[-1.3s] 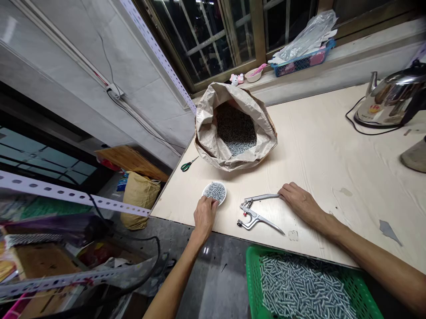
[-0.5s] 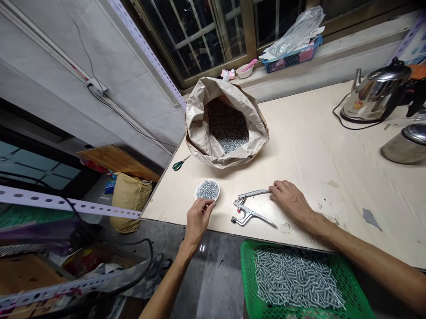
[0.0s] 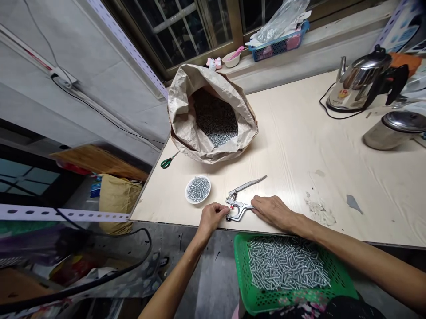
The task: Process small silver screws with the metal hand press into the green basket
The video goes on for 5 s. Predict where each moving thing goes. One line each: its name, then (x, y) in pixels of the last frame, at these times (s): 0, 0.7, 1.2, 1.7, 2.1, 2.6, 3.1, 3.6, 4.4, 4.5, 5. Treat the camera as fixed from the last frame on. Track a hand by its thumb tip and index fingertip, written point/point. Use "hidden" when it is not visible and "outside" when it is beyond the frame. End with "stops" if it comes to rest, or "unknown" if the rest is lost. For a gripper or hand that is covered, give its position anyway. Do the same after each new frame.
metal hand press: (240, 204) (241, 205) (243, 209) (244, 209) (251, 203) (246, 198) (239, 203) stops
small silver screw: (230, 209) (232, 214) (232, 218) (232, 218) hidden hidden hidden hidden hidden hidden hidden
left hand: (230, 208)/(228, 211) (235, 214)/(229, 219) (237, 218)/(228, 226) (235, 216)/(229, 223) (258, 211)/(259, 195) (257, 208)/(257, 198) (262, 219)/(263, 209) (228, 208)/(226, 212) (192, 190)/(193, 192) stops
right hand: (254, 209)/(255, 210) (256, 209)/(255, 210) (262, 217)/(251, 184) (261, 210)/(258, 198) (263, 214)/(261, 197) (260, 207)/(260, 192) (263, 177)/(262, 178) (254, 200)/(257, 203) stops

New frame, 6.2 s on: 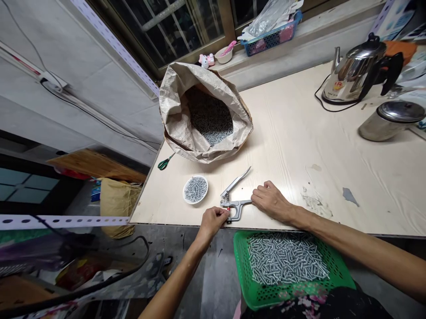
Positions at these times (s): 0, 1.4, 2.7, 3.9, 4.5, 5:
metal hand press: (237, 201) (248, 199) (238, 205) (237, 198) stops
left hand: (230, 211)/(229, 218) (252, 208)/(254, 187) (230, 210)/(226, 213) (193, 185)/(196, 185) (201, 188)/(205, 189) (229, 209)/(228, 211)
right hand: (253, 196)/(256, 202) (259, 210)/(251, 191) (252, 211)/(254, 206) (252, 196)/(253, 199) (251, 196)/(254, 200) (254, 198)/(258, 203)

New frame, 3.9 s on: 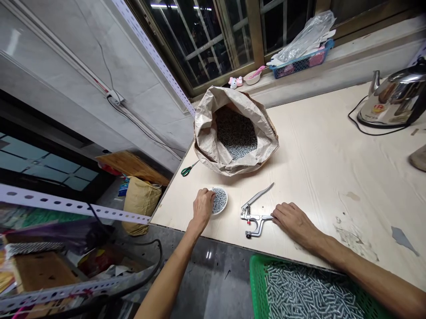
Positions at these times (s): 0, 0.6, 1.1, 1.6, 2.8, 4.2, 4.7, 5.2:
small silver screw: hidden hidden (247, 227) (251, 230) (250, 235) hidden hidden hidden
left hand: (214, 195)/(217, 195) (223, 199)/(226, 201) (250, 226)/(248, 228) (255, 231)/(249, 235) (256, 236)/(247, 243) (285, 240)/(287, 236) (248, 229)/(245, 235) (236, 219)/(236, 226)
right hand: (274, 215)/(276, 220) (274, 216)/(277, 220) (278, 219)/(281, 225) (278, 218)/(281, 224) (279, 227)/(266, 203) (278, 197)/(279, 198) (274, 223)/(277, 225) (273, 214)/(275, 219)

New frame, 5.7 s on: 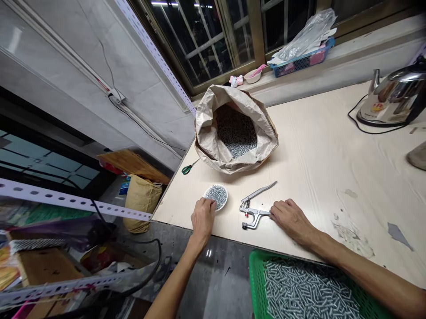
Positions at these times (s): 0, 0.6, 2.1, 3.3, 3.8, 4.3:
metal hand press: (256, 211) (256, 211) (257, 218) (265, 209) (255, 216) (253, 214)
small silver screw: hidden (214, 200) (246, 229) hidden hidden hidden
left hand: (214, 203)/(214, 202) (216, 202)/(217, 201) (255, 233)/(241, 236) (268, 215)/(268, 210) (277, 233)/(280, 227) (243, 221)/(241, 226)
right hand: (271, 211)/(274, 216) (271, 211)/(274, 216) (270, 227)/(259, 196) (272, 214)/(273, 208) (276, 193)/(276, 196) (268, 217)/(271, 220)

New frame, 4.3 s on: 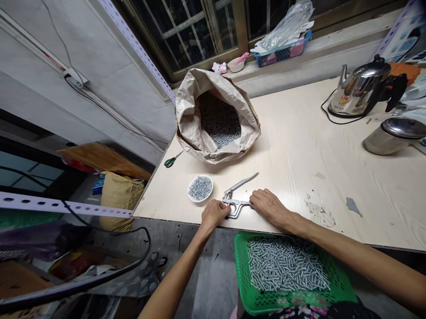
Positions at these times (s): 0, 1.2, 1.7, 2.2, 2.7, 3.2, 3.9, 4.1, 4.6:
metal hand press: (237, 201) (240, 192) (240, 193) (241, 193) (241, 192) (240, 192) (242, 194) (242, 194) (245, 202)
small silver screw: hidden hidden hidden hidden (229, 199) (232, 199) (232, 203) (232, 203) (235, 210)
left hand: (228, 208)/(226, 214) (193, 195)/(192, 196) (193, 195)/(195, 195) (213, 208)/(216, 212) (229, 197)/(228, 201) (235, 198)/(231, 202) (234, 204)/(228, 206) (233, 204)/(229, 207) (236, 210)/(234, 215)
right hand: (250, 203)/(253, 205) (255, 192)/(256, 196) (254, 193)/(256, 196) (255, 192)/(256, 195) (256, 190)/(256, 195) (256, 189)/(256, 194) (252, 195)/(255, 191) (254, 195)/(254, 197) (259, 205)/(257, 210)

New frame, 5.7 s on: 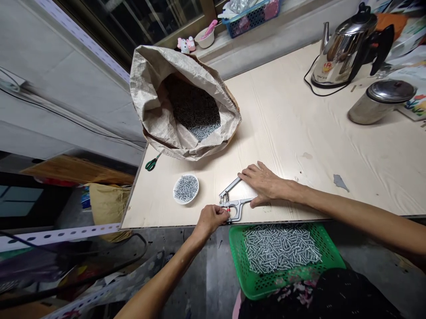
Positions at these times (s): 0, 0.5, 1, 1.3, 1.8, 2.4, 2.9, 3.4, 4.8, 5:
metal hand press: (236, 200) (242, 197) (245, 193) (239, 192) (233, 195) stops
left hand: (229, 213)/(226, 220) (245, 205)/(245, 186) (248, 195)/(246, 193) (241, 193)/(237, 180) (228, 206)/(226, 213) (222, 207)/(218, 213) (184, 200)/(188, 197) (184, 190)/(185, 192) (224, 206)/(223, 210) (225, 206)/(223, 211)
right hand: (250, 205)/(240, 179) (251, 203)/(245, 187) (250, 193)/(252, 192) (250, 198)/(242, 183) (245, 193)/(247, 193) (241, 193)/(244, 195) (242, 192)/(244, 195) (241, 193)/(243, 194) (243, 190)/(246, 195) (244, 190)/(247, 195)

